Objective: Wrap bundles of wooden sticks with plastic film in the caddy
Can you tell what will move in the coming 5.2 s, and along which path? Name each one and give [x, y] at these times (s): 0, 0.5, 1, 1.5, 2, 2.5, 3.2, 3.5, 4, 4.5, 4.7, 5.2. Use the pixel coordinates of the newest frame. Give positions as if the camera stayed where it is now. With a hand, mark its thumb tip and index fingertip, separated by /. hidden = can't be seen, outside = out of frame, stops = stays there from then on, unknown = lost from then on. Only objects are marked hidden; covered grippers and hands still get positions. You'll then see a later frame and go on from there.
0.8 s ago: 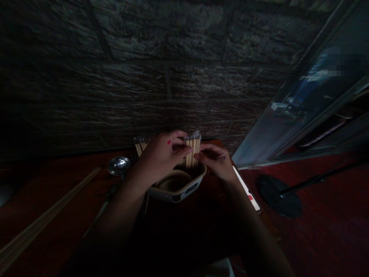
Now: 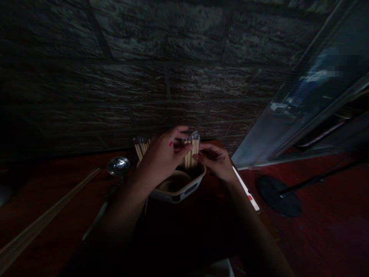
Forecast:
left hand: [193, 146]/[191, 129] [192, 145]/[191, 130] [191, 146]/[190, 129] [191, 145]/[190, 129] [191, 144]/[193, 130] [194, 146]/[194, 132] [193, 146]/[196, 134] [194, 146]/[195, 135] [193, 149]/[197, 135] [194, 149]/[195, 133] stops

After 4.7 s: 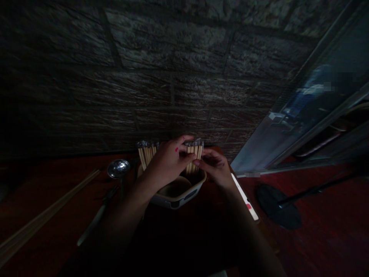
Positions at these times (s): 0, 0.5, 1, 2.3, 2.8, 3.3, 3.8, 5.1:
right hand: [196, 164]/[198, 154] [199, 160]/[199, 154] [198, 161]/[199, 153] [199, 160]/[200, 153] [201, 158]/[202, 154] [200, 159]/[203, 154] [200, 160]/[203, 153] [197, 164]/[200, 153]

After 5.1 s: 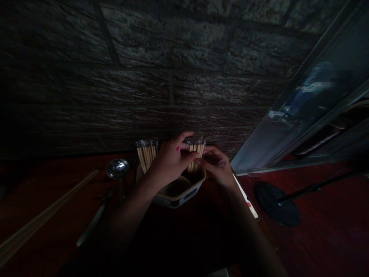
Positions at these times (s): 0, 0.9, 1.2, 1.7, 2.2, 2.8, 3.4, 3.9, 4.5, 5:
right hand: [197, 163]/[200, 151] [197, 161]/[198, 153] [196, 160]/[198, 152] [196, 160]/[198, 153] [195, 161]/[198, 154] [194, 161]/[198, 155] [194, 160]/[196, 152] [192, 165]/[193, 156] [191, 165]/[193, 155] [199, 162]/[200, 154]

